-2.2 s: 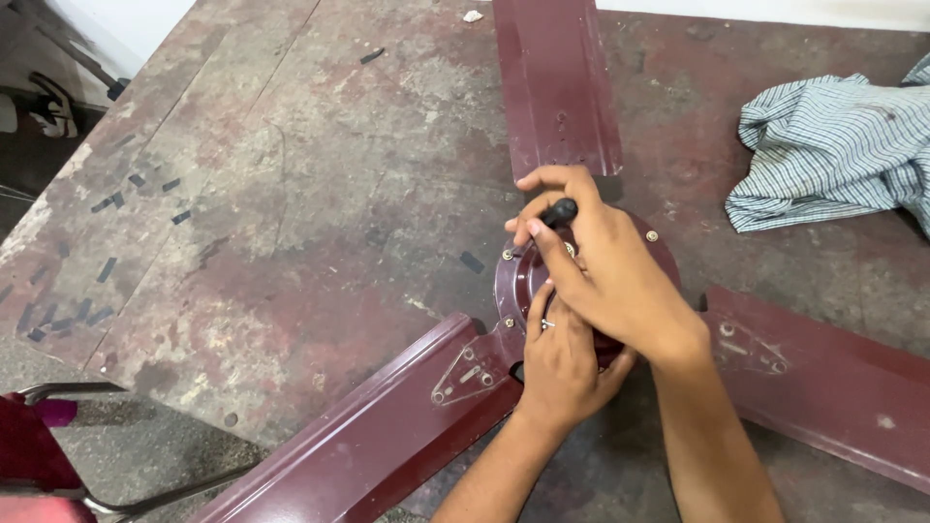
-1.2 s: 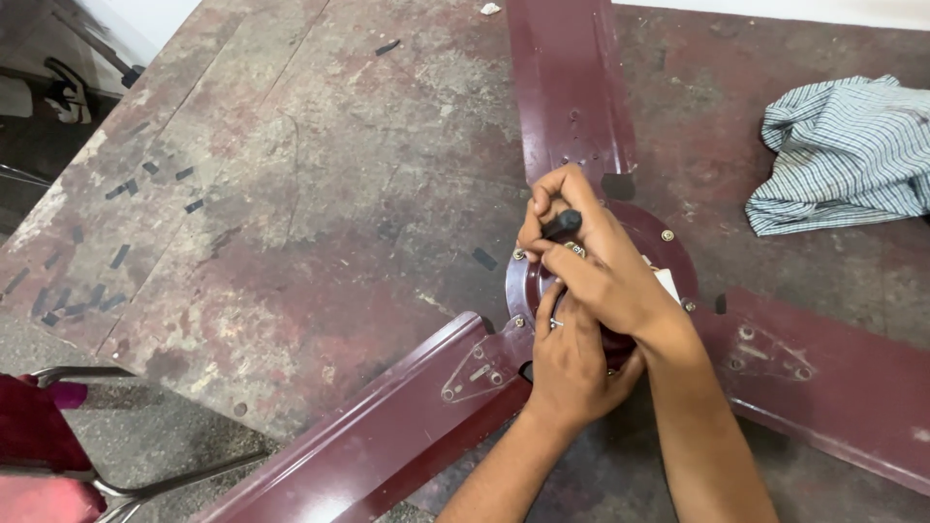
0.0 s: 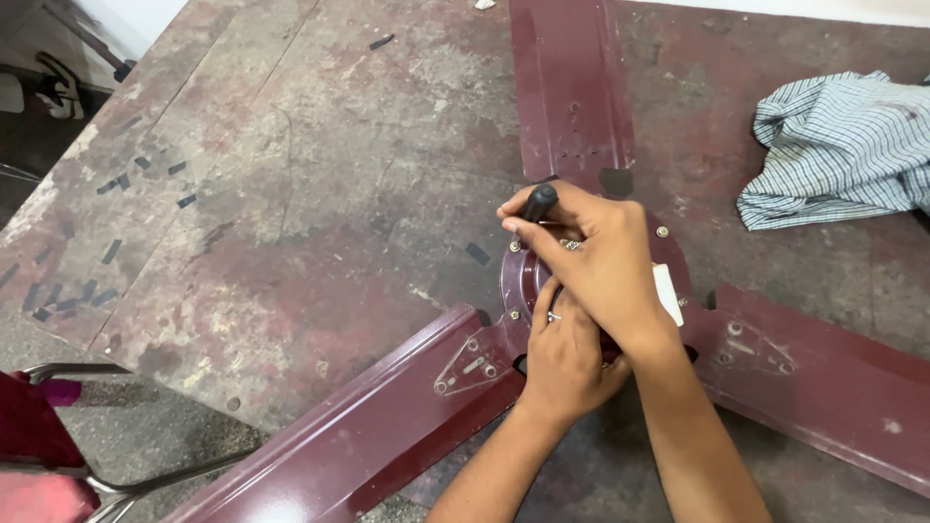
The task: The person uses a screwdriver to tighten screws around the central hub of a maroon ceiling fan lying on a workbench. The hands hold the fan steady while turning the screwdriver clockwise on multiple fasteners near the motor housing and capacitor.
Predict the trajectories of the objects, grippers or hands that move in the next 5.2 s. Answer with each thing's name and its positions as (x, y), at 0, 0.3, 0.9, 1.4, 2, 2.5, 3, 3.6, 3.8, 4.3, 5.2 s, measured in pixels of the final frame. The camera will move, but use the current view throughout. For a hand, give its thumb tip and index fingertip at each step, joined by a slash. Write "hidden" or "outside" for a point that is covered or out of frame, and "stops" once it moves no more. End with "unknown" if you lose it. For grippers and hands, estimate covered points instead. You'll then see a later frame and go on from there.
black-handled screwdriver: (535, 208) (545, 214) (536, 203) (531, 214) (551, 197) (587, 193) (534, 263) (524, 260) (533, 263) (540, 256) (547, 244)
left hand: (633, 339)/(594, 276) (632, 339)/(597, 281) (636, 339)/(590, 279) (633, 341)/(588, 277) (634, 339)/(589, 277) (640, 334)/(618, 286) (663, 344)/(671, 297) (664, 338)/(670, 280) (663, 339)/(669, 279) stops
right hand: (513, 221)/(509, 204) (518, 221)/(505, 190) (527, 219)/(507, 213) (512, 230)/(501, 216) (542, 209)/(522, 164) (568, 203)/(554, 190) (503, 245)/(539, 202) (509, 262)/(509, 220) (516, 255)/(521, 212) (519, 251)/(529, 210) (526, 237)/(548, 174)

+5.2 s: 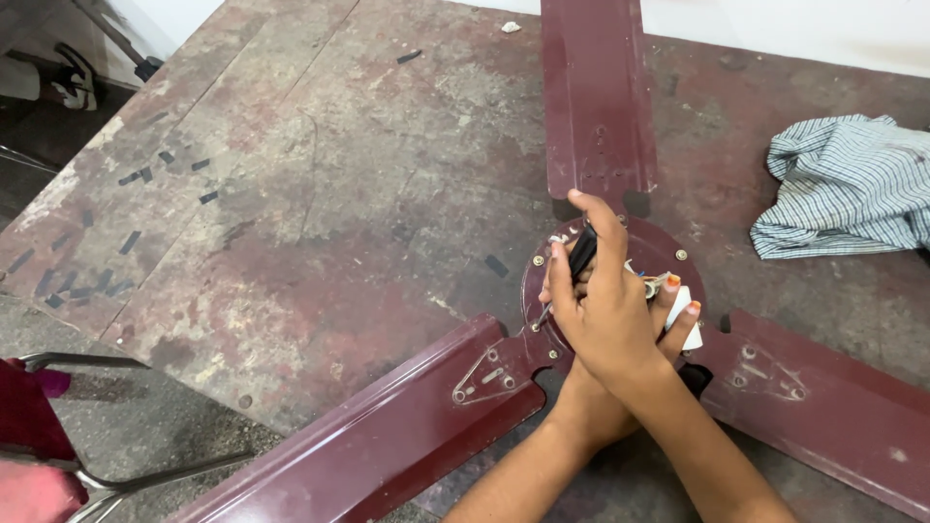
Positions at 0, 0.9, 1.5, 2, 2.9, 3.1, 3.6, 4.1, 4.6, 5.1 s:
black-handled screwdriver: (575, 261) (543, 277) (558, 279) (561, 281) (552, 297) (542, 301) (567, 301) (567, 310) (588, 334) (590, 341)
left hand: (675, 367)/(689, 310) (674, 366)/(682, 303) (669, 360)/(679, 306) (665, 363)/(672, 300) (657, 361)/(664, 304) (657, 359)/(669, 301) (665, 363)/(674, 311) (661, 363)/(664, 319) (672, 363)/(701, 316) (681, 377)/(702, 316)
right hand: (554, 254)/(582, 195) (530, 283)/(520, 242) (548, 287)/(554, 281) (564, 307)/(558, 286) (542, 318)/(534, 281) (531, 319)/(529, 281) (578, 324)/(546, 280) (567, 331)/(554, 303) (603, 355)/(564, 340) (608, 370)/(581, 359)

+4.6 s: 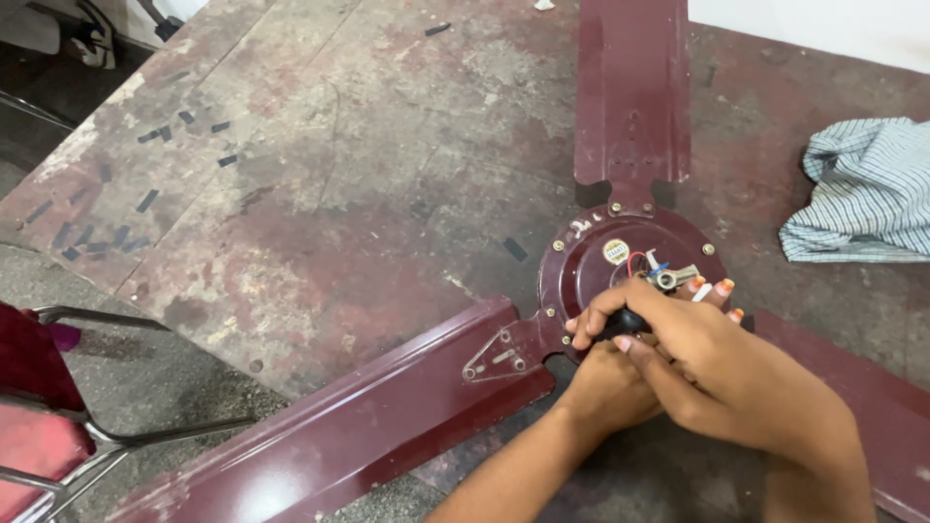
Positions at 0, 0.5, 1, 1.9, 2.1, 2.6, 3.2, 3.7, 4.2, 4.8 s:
black-handled screwdriver: (618, 324) (619, 331) (602, 375) (582, 344) (585, 343) (585, 340) (641, 286) (884, 294) (718, 365) (710, 365)
left hand: (696, 360)/(731, 313) (704, 375)/(732, 314) (716, 372)/(740, 306) (707, 358)/(729, 305) (708, 362)/(732, 311) (706, 351)/(730, 305) (692, 351)/(714, 309) (670, 330)/(698, 309) (584, 298)/(604, 260) (584, 298)/(604, 255)
right hand: (631, 346)/(592, 328) (635, 362)/(609, 348) (622, 401)/(591, 385) (604, 363)/(571, 341) (598, 357)/(570, 331) (598, 352)/(571, 327) (651, 292)/(655, 256) (921, 279)/outside (711, 388)/(704, 345) (697, 390)/(694, 346)

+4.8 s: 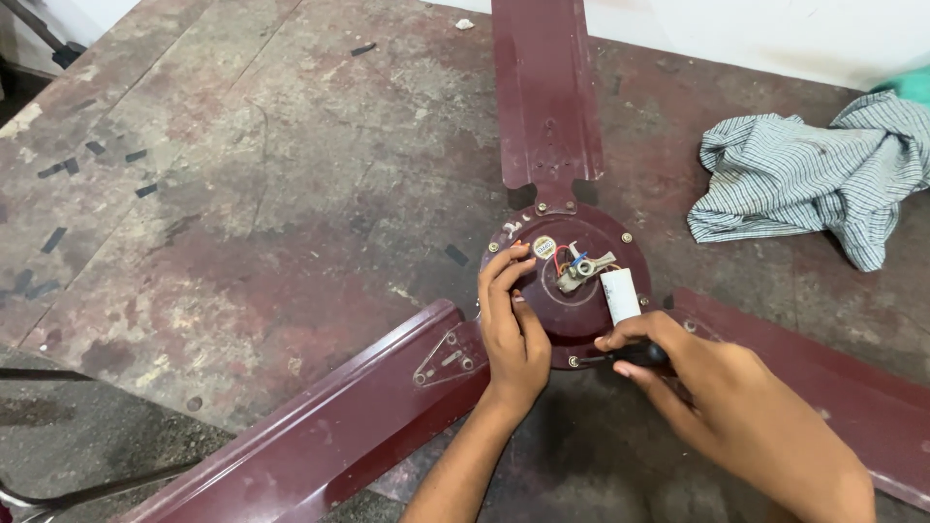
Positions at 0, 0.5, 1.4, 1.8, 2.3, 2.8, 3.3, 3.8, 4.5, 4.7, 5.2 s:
black-handled screwdriver: (628, 354) (622, 364) (620, 366) (623, 364) (622, 364) (634, 363) (627, 365) (604, 368) (590, 381) (605, 339) (616, 356)
left hand: (515, 303)/(529, 261) (518, 304)/(530, 260) (520, 305)/(532, 261) (521, 306)/(533, 262) (523, 302)/(534, 261) (537, 301)/(544, 262) stops
right hand: (618, 378)/(613, 338) (612, 386)/(613, 344) (613, 390)/(610, 353) (619, 387)/(621, 346) (609, 384)/(609, 350) (674, 326)/(651, 388) (651, 343)/(626, 389) (599, 358)/(570, 374) (589, 400)/(574, 363) (590, 359)/(600, 319) (611, 378)/(583, 331)

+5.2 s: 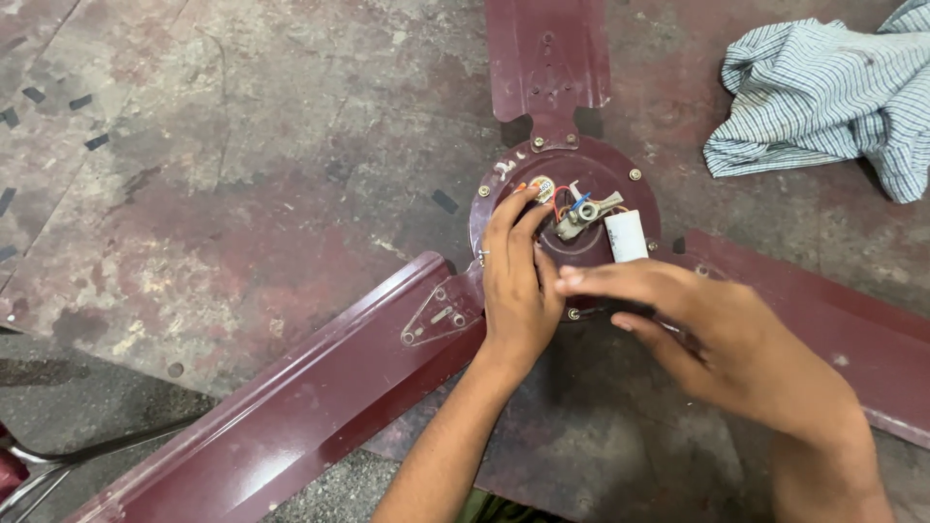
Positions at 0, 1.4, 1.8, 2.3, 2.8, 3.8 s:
black-handled screwdriver: (625, 308) (620, 322) (618, 281) (686, 280) (743, 252) (705, 258)
right hand: (620, 332)/(587, 282) (618, 340)/(601, 303) (608, 291)/(618, 256) (706, 300)/(687, 230) (766, 256)/(744, 210) (727, 270)/(685, 220)

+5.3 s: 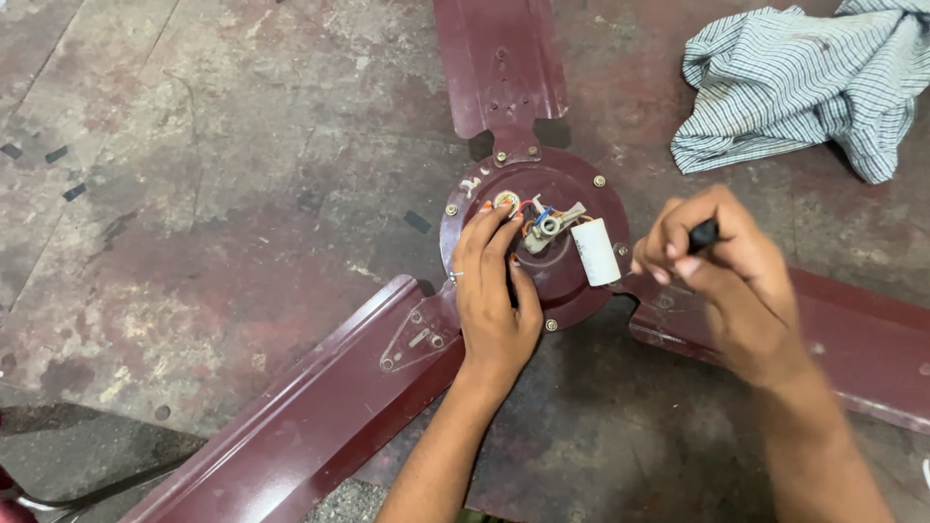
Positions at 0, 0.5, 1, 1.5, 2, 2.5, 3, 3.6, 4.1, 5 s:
black-handled screwdriver: (690, 243) (676, 293) (684, 283) (638, 293) (659, 264) (672, 285) (689, 277) (677, 267) (661, 251) (639, 235)
right hand: (666, 254)/(680, 250) (714, 298)/(745, 331) (726, 253)/(698, 287) (634, 318)/(590, 287) (645, 275)/(640, 256) (712, 286)/(710, 176) (734, 239)/(691, 302) (770, 211)/(712, 270) (764, 148)/(706, 217) (667, 140)/(657, 210)

